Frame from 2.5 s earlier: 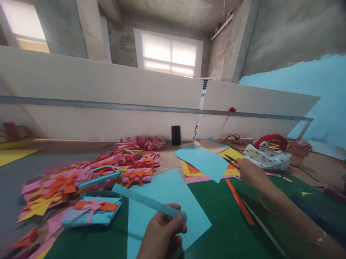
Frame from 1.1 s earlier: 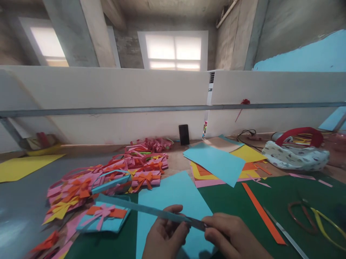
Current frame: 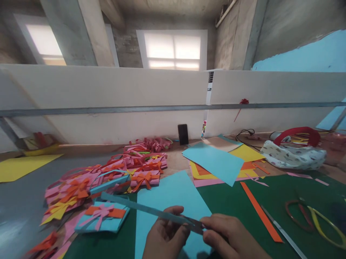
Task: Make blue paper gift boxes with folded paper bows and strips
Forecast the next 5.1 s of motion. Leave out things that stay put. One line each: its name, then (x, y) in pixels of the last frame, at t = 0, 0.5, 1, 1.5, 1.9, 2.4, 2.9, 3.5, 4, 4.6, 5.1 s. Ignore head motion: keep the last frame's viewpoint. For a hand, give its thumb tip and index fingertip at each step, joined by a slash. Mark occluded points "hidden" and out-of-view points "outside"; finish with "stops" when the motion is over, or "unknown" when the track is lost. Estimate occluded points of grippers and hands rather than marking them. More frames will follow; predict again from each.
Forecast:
long blue paper strip: hidden (150, 210) (151, 210) (163, 209) (169, 211) (180, 220) (189, 228) (191, 229) (191, 226) stops
small thread snips: (199, 227) (198, 226) (199, 226) (209, 220) (212, 216) (209, 218) (206, 226) (201, 224) stops
right hand: (201, 233)/(204, 246) (202, 230)/(206, 247) (201, 232)/(207, 248) (201, 244)/(204, 236) (205, 231)/(214, 234) (204, 232)/(202, 229) (207, 250)/(203, 244) (198, 224)/(206, 242) (197, 234)/(205, 246) (200, 238)/(208, 249) (201, 234)/(212, 247)

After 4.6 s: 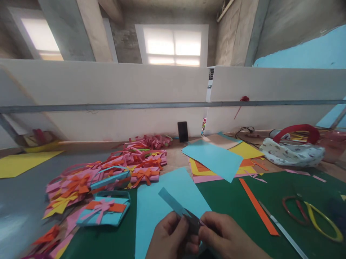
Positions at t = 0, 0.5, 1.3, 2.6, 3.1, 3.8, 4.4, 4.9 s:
long blue paper strip: (190, 219) (192, 219) (192, 223) hidden hidden (197, 228) (198, 228) (199, 233)
left hand: (194, 214)/(196, 222) (188, 207)/(186, 210) (190, 208)/(187, 214) unknown
right hand: (198, 231)/(206, 241) (199, 228)/(210, 240) (199, 232)/(210, 240) (202, 238)/(204, 246) (202, 236)/(204, 247) (198, 230)/(209, 242) (200, 231)/(210, 242) (202, 234)/(208, 242)

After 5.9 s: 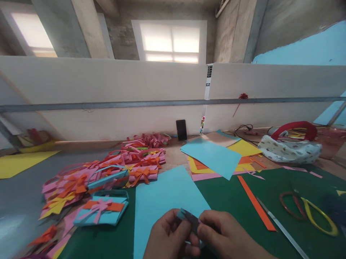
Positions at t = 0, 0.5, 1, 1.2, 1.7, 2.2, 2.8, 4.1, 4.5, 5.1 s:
long blue paper strip: (198, 235) (198, 234) (198, 234) (198, 234) (192, 230) (177, 216) (179, 210) stops
small thread snips: (196, 222) (196, 221) (201, 210) (205, 212) (202, 222) (205, 220) (203, 216) hidden hidden hidden
right hand: (199, 232)/(205, 242) (200, 230)/(202, 242) (198, 208)/(203, 232) (196, 224)/(204, 232) (200, 239)/(211, 243) (199, 238)/(210, 241) (198, 231)/(207, 233) unknown

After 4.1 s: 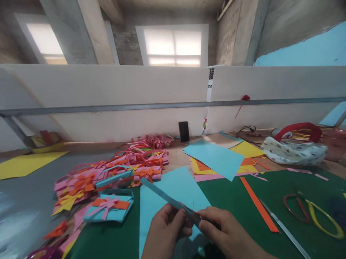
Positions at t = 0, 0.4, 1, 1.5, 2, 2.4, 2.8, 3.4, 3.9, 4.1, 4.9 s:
long blue paper strip: (181, 207) (180, 207) (180, 207) (180, 207) (181, 208) (180, 208) (179, 208) (180, 210) (185, 209) (185, 210) (187, 212)
left hand: (189, 207)/(189, 211) (188, 207)/(188, 209) (189, 208)/(189, 212) (191, 208)/(189, 212) (192, 210)/(190, 214) (192, 210)/(191, 216) (193, 211)/(192, 216) (196, 213)/(196, 218) (185, 203)/(184, 205) (186, 204)/(184, 208) (190, 208)/(187, 210)

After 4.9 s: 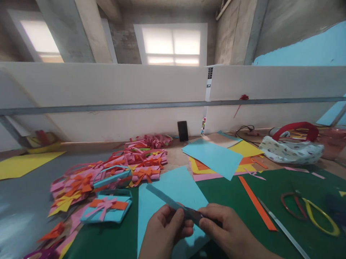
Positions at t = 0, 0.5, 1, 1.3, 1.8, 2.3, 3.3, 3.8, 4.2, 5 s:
long blue paper strip: (185, 212) (186, 213) (187, 214) (187, 214) (188, 215) (188, 218) (189, 219) (190, 220) (194, 223) (204, 246)
small thread snips: (198, 216) (198, 216) (198, 216) (198, 216) (199, 216) (198, 216) (198, 218) (198, 217) (203, 198) (215, 193)
left hand: (188, 207)/(186, 210) (190, 208)/(187, 210) (191, 209)/(190, 212) (192, 210)/(191, 213) (193, 211)/(192, 213) (196, 213)/(195, 217) (197, 214)/(195, 219) (199, 216)/(196, 219) (196, 212)/(193, 217) (209, 235)/(203, 236)
right hand: (198, 218)/(197, 235) (198, 219)/(196, 234) (198, 220)/(198, 236) (197, 220)/(197, 236) (197, 219)/(197, 235) (198, 220)/(196, 236) (198, 222)/(197, 239) (199, 222)/(197, 236) (204, 205)/(200, 214) (205, 206)/(212, 212)

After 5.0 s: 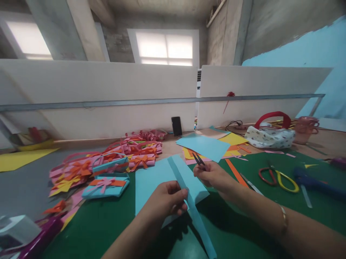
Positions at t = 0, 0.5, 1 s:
long blue paper strip: (189, 200) (188, 199) (186, 208)
small thread snips: (200, 163) (240, 132) (247, 173)
left hand: (194, 191)/(189, 195) (188, 186)/(190, 184) (193, 189)/(195, 190)
right hand: (191, 172)/(197, 177) (227, 140)/(235, 147) (244, 163)/(250, 168)

